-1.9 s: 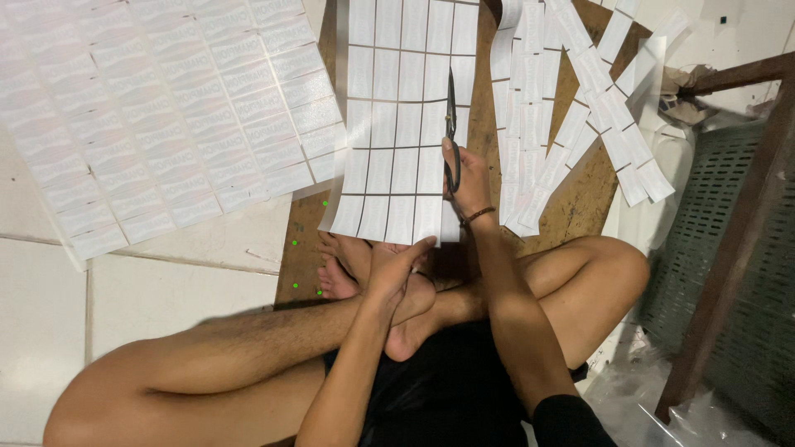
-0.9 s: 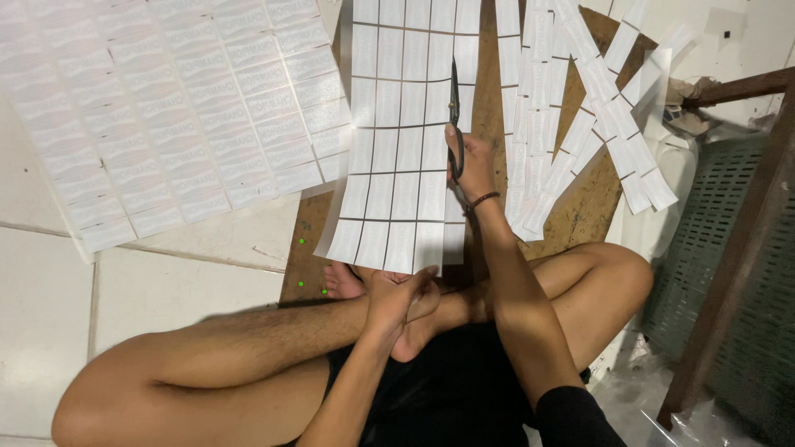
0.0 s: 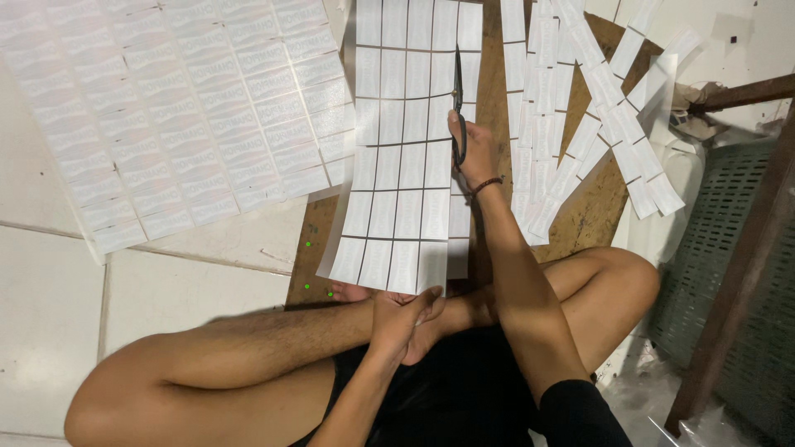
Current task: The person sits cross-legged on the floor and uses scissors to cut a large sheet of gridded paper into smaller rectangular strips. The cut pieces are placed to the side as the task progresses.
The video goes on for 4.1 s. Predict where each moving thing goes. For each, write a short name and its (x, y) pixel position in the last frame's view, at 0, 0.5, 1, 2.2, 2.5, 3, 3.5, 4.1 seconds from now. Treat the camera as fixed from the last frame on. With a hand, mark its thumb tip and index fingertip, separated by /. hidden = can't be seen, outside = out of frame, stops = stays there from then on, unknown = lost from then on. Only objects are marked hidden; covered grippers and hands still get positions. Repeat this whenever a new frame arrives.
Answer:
black scissors: (458, 104) (458, 93) (457, 80) (569, 127) (580, 183) (470, 269) (475, 269) (452, 253)
white gridded paper sheet: (404, 144) (400, 150) (399, 157) (411, 156) (407, 110) (394, 85) (397, 89) (403, 92)
white paper strip: hidden hidden (464, 159) (543, 121) (550, 121) (537, 128) stops
left hand: (439, 291)/(434, 304) (437, 297)/(418, 322) (435, 308)/(421, 334) (441, 260)/(438, 273) (467, 231)/(457, 238) (421, 199)/(418, 212) (435, 201)/(426, 207) (440, 202)/(431, 210)
right hand: (452, 113)/(449, 144) (449, 100)/(457, 137) (449, 85)/(457, 123) (530, 136)/(532, 137) (542, 198)/(542, 199) (473, 279)/(458, 297) (471, 285)/(454, 294) (452, 271)/(441, 287)

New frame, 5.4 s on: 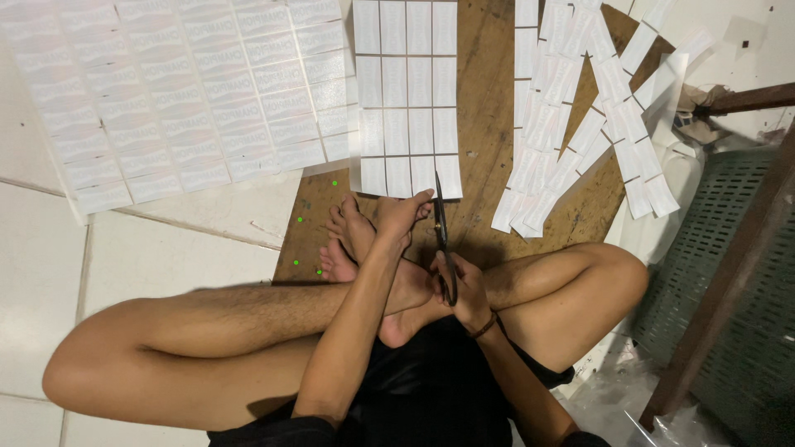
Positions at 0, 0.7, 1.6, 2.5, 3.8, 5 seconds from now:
black scissors: (442, 238) (443, 237) (438, 222) (435, 211) (435, 172) (435, 138)
left hand: (432, 193)/(425, 200) (431, 194)/(423, 199) (430, 200)/(420, 200) (428, 202)/(419, 199) (431, 205)/(418, 206) (427, 217)/(413, 220)
right hand: (438, 254)/(428, 271) (439, 252)/(432, 272) (434, 231)/(427, 251) (432, 223)/(425, 242) (430, 185)/(428, 209) (430, 147)/(428, 175)

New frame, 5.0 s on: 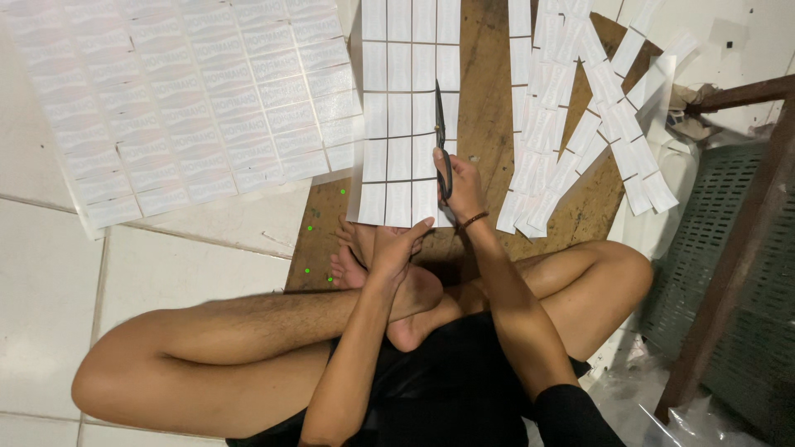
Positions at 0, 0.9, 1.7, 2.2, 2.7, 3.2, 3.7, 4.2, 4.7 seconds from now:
black scissors: (441, 142) (442, 116) (441, 99) (441, 89) (443, 79) (443, 71) (445, 65) (447, 53) (475, 104)
white gridded paper sheet: (410, 97) (406, 106) (398, 117) (398, 122) (400, 128) (401, 132) (403, 139) (404, 144) (400, 153)
left hand: (437, 218)/(422, 222) (435, 217)/(421, 227) (435, 230)/(421, 249) (430, 241)/(425, 251) (432, 262)/(431, 270) (434, 272)/(419, 287) (436, 283)/(431, 279) (435, 291)/(427, 280) (425, 284)/(417, 288)
right hand: (436, 151)/(435, 178) (435, 126)/(436, 154) (433, 109)/(433, 138) (436, 100)/(436, 129) (438, 91)/(438, 120) (434, 80)/(450, 117) (438, 73)/(449, 108) (438, 62)/(452, 99) (458, 124)/(446, 134)

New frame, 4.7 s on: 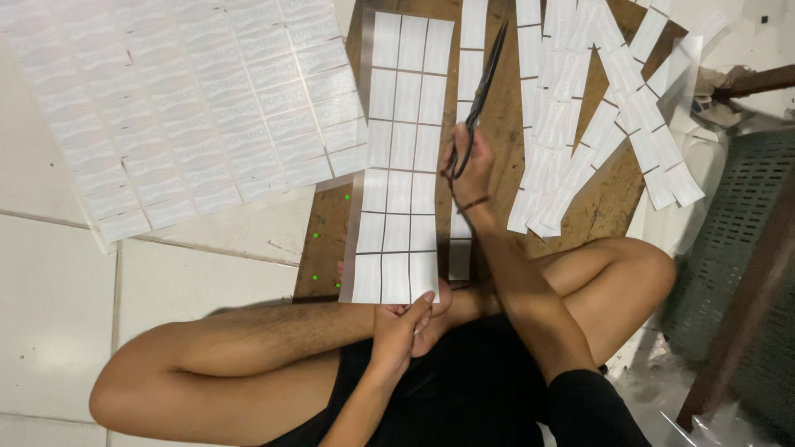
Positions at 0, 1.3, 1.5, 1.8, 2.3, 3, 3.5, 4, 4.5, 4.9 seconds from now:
black scissors: (478, 104) (544, 215) (517, 230) (486, 264) (470, 253) (470, 247) (470, 249) (468, 252) (467, 252) (466, 244)
white gridded paper sheet: (401, 159) (434, 78) (437, 74) (441, 74) (452, 84) (452, 88) (453, 90) stops
white paper strip: (466, 132) (528, 115) (523, 122) stops
left hand: (431, 294)/(422, 297) (453, 205)/(441, 212) (426, 186)/(429, 196) (441, 194)/(432, 199) (454, 202)/(448, 207) (460, 204)/(451, 209) stops
right hand: (461, 126)/(449, 137) (536, 228)/(519, 236) (513, 246)/(501, 258) (485, 273)/(470, 291) (469, 265)/(454, 283) (467, 261)/(453, 278) (468, 261)/(456, 281) (465, 263)/(455, 284) (463, 263)/(456, 285) (461, 256)/(452, 276)

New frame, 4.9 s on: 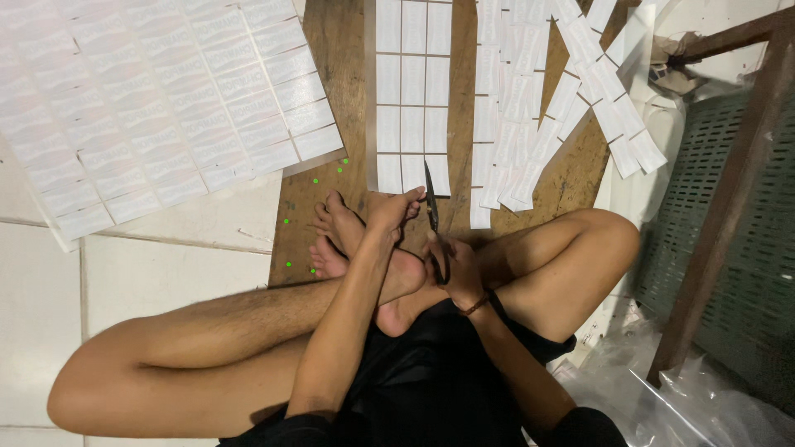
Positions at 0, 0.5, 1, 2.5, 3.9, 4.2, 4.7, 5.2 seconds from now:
black scissors: (434, 221) (433, 212) (430, 199) (427, 157) (423, 99) (423, 84) (422, 72) (419, 62)
white gridded paper sheet: (410, 73) (409, 75) (408, 77) (402, 81) (396, 80) (396, 83) (388, 85) (383, 89)
left hand: (425, 189)/(420, 195) (426, 192)/(419, 196) (428, 194)/(419, 199) (421, 200)/(411, 198) (420, 204)/(411, 210) (415, 212)/(413, 221) (412, 214)/(408, 223) (408, 228)/(403, 235)
right hand: (429, 233)/(421, 254) (430, 220)/(424, 243) (428, 209)/(422, 232) (424, 167)/(423, 195) (416, 110)/(416, 139) (417, 94)/(417, 124) (415, 83)/(415, 113) (412, 73)/(411, 105)

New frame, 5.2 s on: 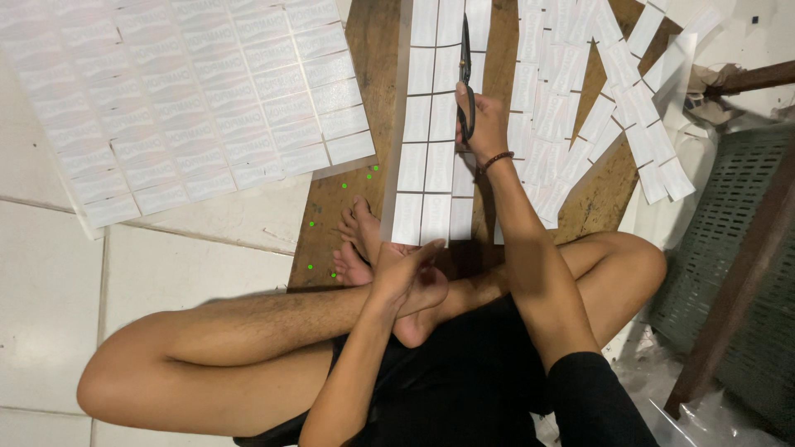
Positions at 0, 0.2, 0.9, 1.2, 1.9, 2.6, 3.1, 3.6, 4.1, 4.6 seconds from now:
black scissors: (466, 77) (465, 74) (465, 69) (465, 66) (466, 61) (519, 121) (598, 161) (587, 197) (585, 197) (565, 201)
white gridded paper sheet: (430, 102) (429, 105) (426, 122) (426, 128) (426, 149) (442, 157) (491, 147) (492, 138) (491, 138) (487, 93)
white paper strip: hidden hidden hidden hidden (467, 144) (512, 141) (582, 146) stops
left hand: (442, 242)/(437, 249) (446, 237)/(437, 246) (442, 273)/(429, 262) (440, 282)/(410, 291) (436, 307)/(410, 330) (465, 286)/(456, 301) (565, 181)/(506, 183) (500, 251)/(494, 256) (496, 247)/(500, 256) (471, 200)/(456, 204)
right hand: (458, 87)/(453, 118) (458, 83)/(454, 114) (457, 73)/(461, 114) (457, 71)/(463, 110) (457, 63)/(465, 103) (500, 138)/(488, 150) (578, 170)/(563, 184) (573, 211)/(557, 217) (570, 210)/(553, 217) (552, 214)/(535, 224)

